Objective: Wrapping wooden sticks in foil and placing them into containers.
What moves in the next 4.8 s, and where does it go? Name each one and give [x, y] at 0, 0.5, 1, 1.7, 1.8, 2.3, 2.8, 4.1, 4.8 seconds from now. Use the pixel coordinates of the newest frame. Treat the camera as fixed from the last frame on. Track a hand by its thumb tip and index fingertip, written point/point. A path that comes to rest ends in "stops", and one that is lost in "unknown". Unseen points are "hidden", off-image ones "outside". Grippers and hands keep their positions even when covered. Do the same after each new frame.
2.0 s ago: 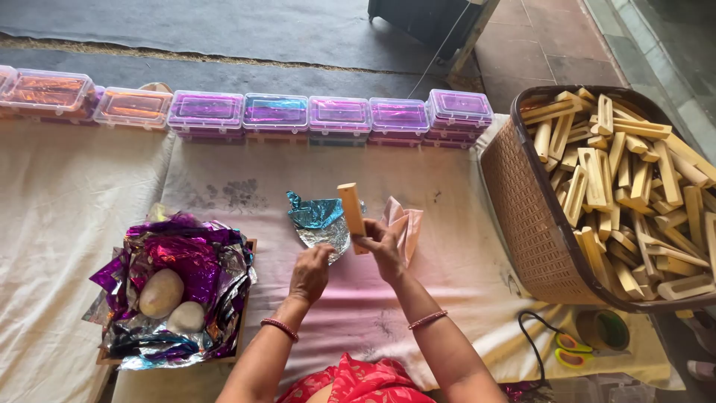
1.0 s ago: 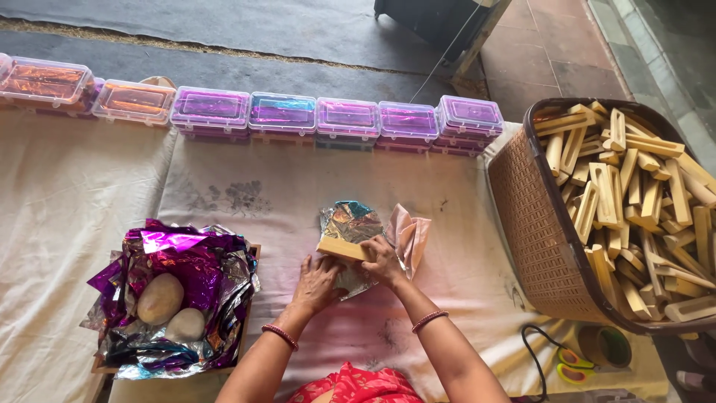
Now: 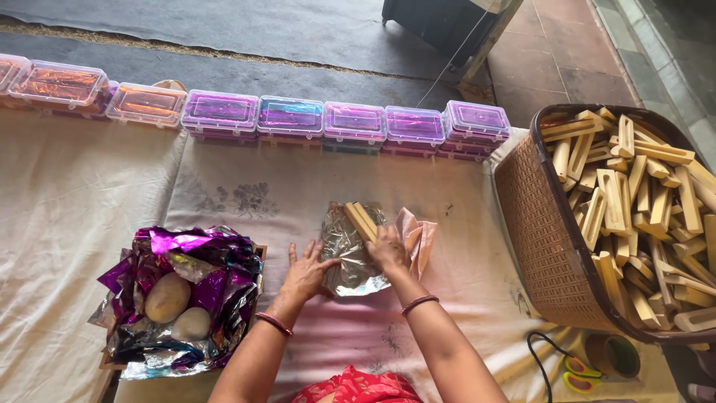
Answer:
grooved wooden stick: [362, 224] [346, 266] [356, 274] hidden hidden hidden hidden hidden hidden
blue and silver foil sheet: [354, 251] [350, 241] [350, 247] [350, 273] [349, 275] [348, 272] [347, 256] [348, 253] [349, 241]
left hand: [332, 299]/[343, 258] [342, 288]/[330, 246] [342, 288]/[340, 266] [336, 283]/[334, 276] [335, 281]/[332, 275] [337, 276]/[335, 273] [341, 273]/[340, 269] [349, 268]/[347, 264] [343, 254]/[344, 254]
right hand: [369, 242]/[379, 229] [367, 279]/[359, 260] [368, 300]/[378, 271] [378, 282]/[382, 272] [380, 283]/[382, 271] [378, 273]/[378, 270] [375, 265]/[377, 270] [366, 268]/[368, 263] [361, 269]/[356, 259]

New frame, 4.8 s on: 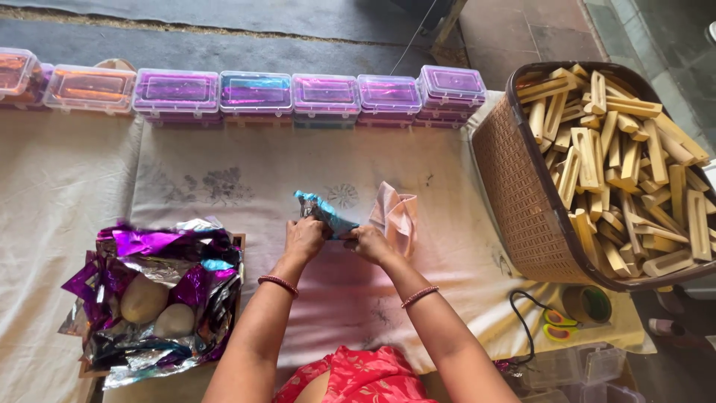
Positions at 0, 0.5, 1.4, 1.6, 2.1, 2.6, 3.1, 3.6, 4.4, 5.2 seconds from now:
blue and silver foil sheet: [331, 219] [338, 216] [333, 218] [331, 219] [335, 215] [335, 216] [334, 218] [333, 217] [336, 217] [338, 232]
left hand: [327, 233]/[328, 233] [341, 246]/[335, 231] [326, 254]/[327, 228] [320, 248]/[318, 231] [328, 236]/[326, 236] [335, 251]/[333, 236] [333, 251]/[344, 233] [333, 241]/[337, 229] [334, 247]/[335, 230] [342, 248]/[335, 239]
right hand: [345, 246]/[340, 237] [352, 232]/[347, 223] [340, 250]/[345, 236] [342, 248]/[348, 232] [349, 239]/[350, 233] [346, 239]/[345, 237] [349, 239]/[344, 236] [347, 230]/[345, 231] [354, 220]/[356, 224] [337, 220]/[331, 205]

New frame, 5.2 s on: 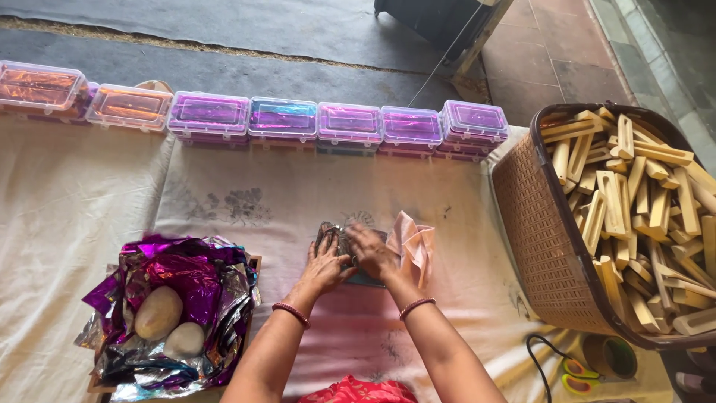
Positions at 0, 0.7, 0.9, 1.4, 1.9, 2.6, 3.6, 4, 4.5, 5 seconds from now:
pink cloth: [412, 246] [412, 246] [412, 246] [427, 240] stops
left hand: [355, 271]/[349, 262] [350, 268]/[348, 241] [353, 269]/[345, 249] [358, 264]/[351, 256] [351, 275]/[351, 257] [350, 285]/[348, 249] [343, 268]/[343, 245] [341, 270]/[340, 240] [341, 270]/[341, 228] [337, 245]/[340, 244]
right hand: [352, 243]/[347, 228] [332, 249]/[325, 235] [333, 243]/[331, 228] [377, 238]/[389, 221] [359, 281]/[354, 258] [360, 283]/[359, 261] [376, 246]/[391, 228] [364, 261]/[356, 247] [361, 253]/[356, 246] [361, 245]/[364, 229]

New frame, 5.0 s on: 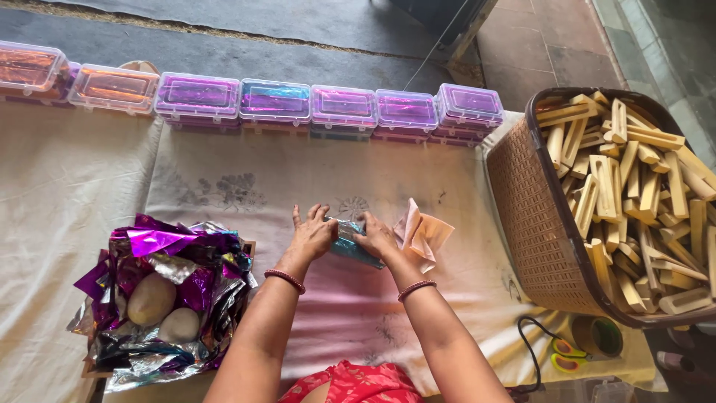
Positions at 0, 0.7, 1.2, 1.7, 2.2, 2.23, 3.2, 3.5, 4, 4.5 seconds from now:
left hand: [331, 235]/[334, 233] [333, 242]/[331, 233] [307, 247]/[307, 243] [342, 253]/[337, 247] [342, 247]/[339, 246] [342, 248]/[339, 246] [338, 258]/[344, 245] stops
right hand: [355, 235]/[358, 219] [357, 249]/[354, 242] [361, 251]/[358, 243] [361, 252]/[358, 246] [356, 268]/[359, 248] [360, 266]/[359, 248] [365, 264]/[363, 251] [371, 263]/[375, 256] [376, 263]/[369, 258] [608, 317]/[618, 314]

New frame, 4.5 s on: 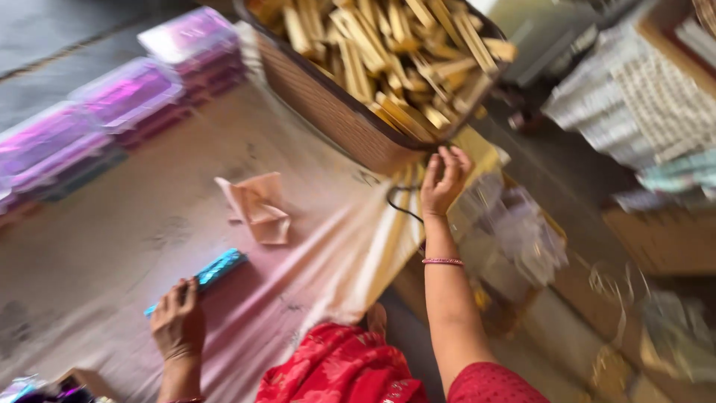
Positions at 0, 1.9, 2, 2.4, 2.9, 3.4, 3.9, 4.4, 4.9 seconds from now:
blue and silver foil sheet: [199, 282] hidden hidden hidden hidden [204, 302] [195, 322] [186, 317] [193, 318]
clear plastic lidded box: hidden hidden hidden hidden hidden [471, 172] [157, 286] [179, 257] [165, 274]
right hand: [432, 158]/[437, 150] [436, 240]/[464, 244] [432, 245]/[461, 248] [429, 229]/[455, 227] [430, 217]/[450, 195] [291, 231]/[293, 183] [187, 267]/[163, 263] [200, 287]/[182, 273] [188, 279]/[174, 278]

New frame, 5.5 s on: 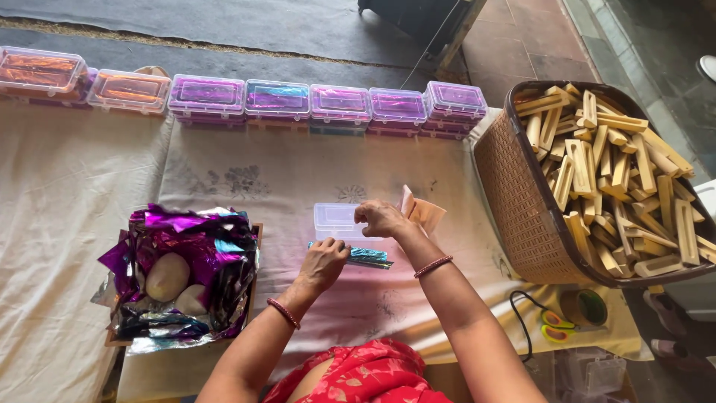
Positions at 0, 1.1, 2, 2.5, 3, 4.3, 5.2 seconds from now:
blue and silver foil sheet: [351, 254] [347, 261] [352, 223] [349, 224] [347, 221] [347, 209] [356, 205]
clear plastic lidded box: [346, 222] [343, 222] [350, 220] [350, 220] [349, 222] [349, 220] [356, 210]
left hand: [342, 256]/[346, 250] [339, 261]/[342, 253] [341, 229]/[347, 218] [340, 225]/[345, 217] [341, 227]/[339, 219] [333, 240]/[328, 207] [334, 330]/[336, 300]
right hand: [365, 230]/[358, 221] [368, 237]/[364, 232] [376, 222]/[382, 221] [359, 234]/[351, 220] [356, 223]/[353, 217] [360, 215]/[357, 213] [369, 232]/[366, 227]

